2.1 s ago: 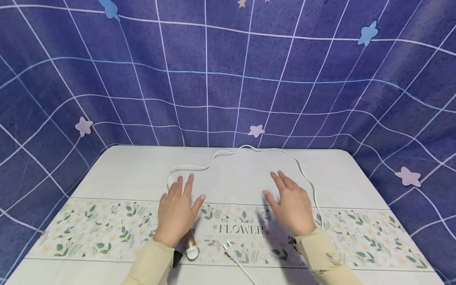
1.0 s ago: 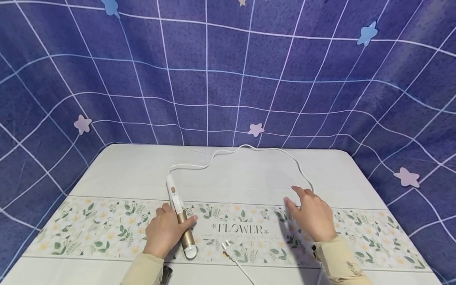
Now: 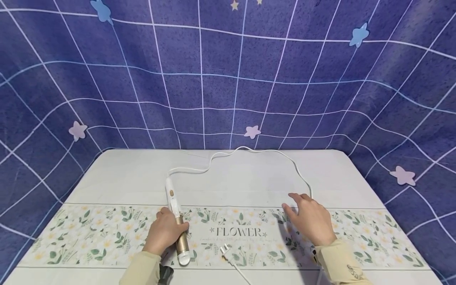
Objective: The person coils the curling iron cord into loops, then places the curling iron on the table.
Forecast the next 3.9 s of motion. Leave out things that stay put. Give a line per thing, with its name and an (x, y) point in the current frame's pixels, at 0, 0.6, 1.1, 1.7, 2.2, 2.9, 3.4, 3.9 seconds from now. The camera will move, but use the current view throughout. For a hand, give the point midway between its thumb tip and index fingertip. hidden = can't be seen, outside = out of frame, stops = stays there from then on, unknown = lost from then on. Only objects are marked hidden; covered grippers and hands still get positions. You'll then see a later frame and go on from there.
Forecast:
white and gold curling iron: (177, 215) (176, 210) (183, 203) (191, 193) (199, 192) (210, 196) (213, 193) (210, 187)
left hand: (173, 221) (172, 210) (178, 198) (186, 194) (194, 197) (202, 198) (205, 192) (203, 187)
right hand: (281, 200) (279, 203) (278, 205) (275, 203) (275, 200) (268, 184) (250, 174) (242, 180)

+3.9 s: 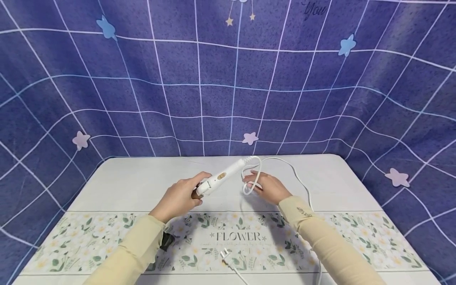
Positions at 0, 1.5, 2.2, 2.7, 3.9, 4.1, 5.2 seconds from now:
white and gold curling iron: (208, 185) (207, 178) (214, 190) (213, 194) (206, 184) (206, 183) (210, 183)
white power cord with plug: (279, 159) (276, 164) (276, 166) (255, 161) (261, 176) (260, 180) (260, 191)
right hand: (241, 184) (238, 183) (243, 180) (243, 162) (259, 178) (258, 183) (255, 198)

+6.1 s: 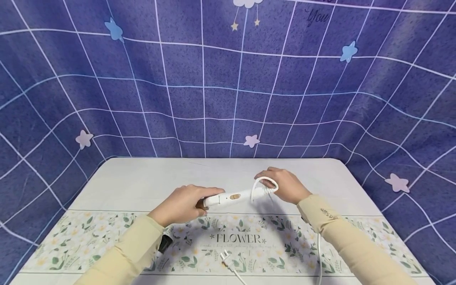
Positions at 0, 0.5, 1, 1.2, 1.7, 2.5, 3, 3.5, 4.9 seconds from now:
white and gold curling iron: (219, 199) (218, 202) (218, 202) (217, 202) (215, 201) (207, 189) (207, 187) (213, 186) (215, 185)
white power cord with plug: (264, 178) (255, 168) (251, 162) (251, 161) (244, 170) (241, 185) (247, 187) (250, 191) (255, 196)
left hand: (211, 202) (206, 201) (205, 201) (204, 201) (203, 202) (196, 195) (198, 193) (205, 193) (208, 189)
right hand: (254, 179) (251, 166) (249, 159) (248, 159) (241, 170) (238, 188) (243, 190) (244, 194) (249, 200)

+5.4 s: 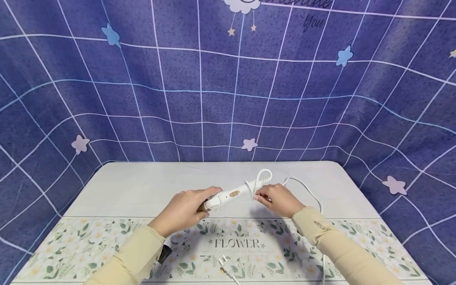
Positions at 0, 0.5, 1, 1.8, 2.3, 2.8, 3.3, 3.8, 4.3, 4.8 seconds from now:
white and gold curling iron: (218, 199) (221, 211) (221, 217) (223, 215) (221, 208) (219, 200) (216, 193) (215, 192) (215, 185) (217, 186)
white power cord with plug: (254, 195) (252, 194) (250, 188) (248, 193) (252, 204) (252, 198) (251, 197) (253, 200) (256, 203) (257, 205)
left hand: (210, 203) (210, 209) (208, 213) (210, 211) (209, 207) (207, 203) (206, 197) (205, 196) (205, 190) (209, 191)
right hand: (252, 199) (248, 194) (245, 189) (243, 194) (250, 206) (252, 204) (248, 198) (249, 200) (253, 207) (253, 208)

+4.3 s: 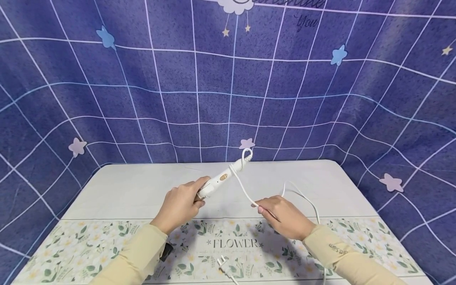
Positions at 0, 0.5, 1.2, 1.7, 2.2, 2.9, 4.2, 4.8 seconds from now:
white and gold curling iron: (212, 185) (214, 187) (221, 201) (224, 217) (222, 218) (218, 213) (214, 197) (215, 193)
white power cord with plug: (253, 203) (254, 205) (254, 197) (252, 191) (249, 185) (248, 192) (244, 203) (246, 204)
left hand: (202, 190) (206, 192) (213, 204) (214, 215) (211, 218) (205, 211) (204, 201) (207, 198)
right hand: (250, 207) (250, 207) (252, 203) (249, 189) (247, 184) (246, 193) (242, 205) (243, 207)

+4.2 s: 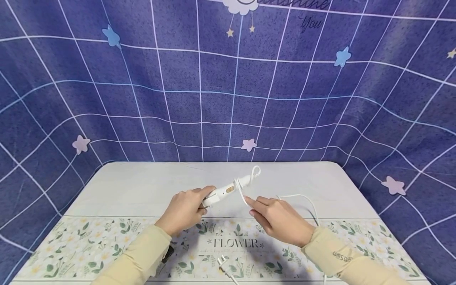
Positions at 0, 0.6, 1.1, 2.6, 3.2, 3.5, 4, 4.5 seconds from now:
white and gold curling iron: (216, 196) (216, 192) (219, 192) (225, 215) (224, 216) (225, 214) (223, 203) (218, 196)
white power cord with plug: (246, 203) (247, 204) (251, 202) (252, 192) (250, 189) (247, 190) (244, 195) (242, 199)
left hand: (206, 200) (209, 197) (212, 196) (213, 212) (213, 213) (212, 210) (211, 204) (206, 198)
right hand: (243, 205) (245, 207) (249, 206) (248, 190) (251, 188) (247, 189) (241, 194) (241, 202)

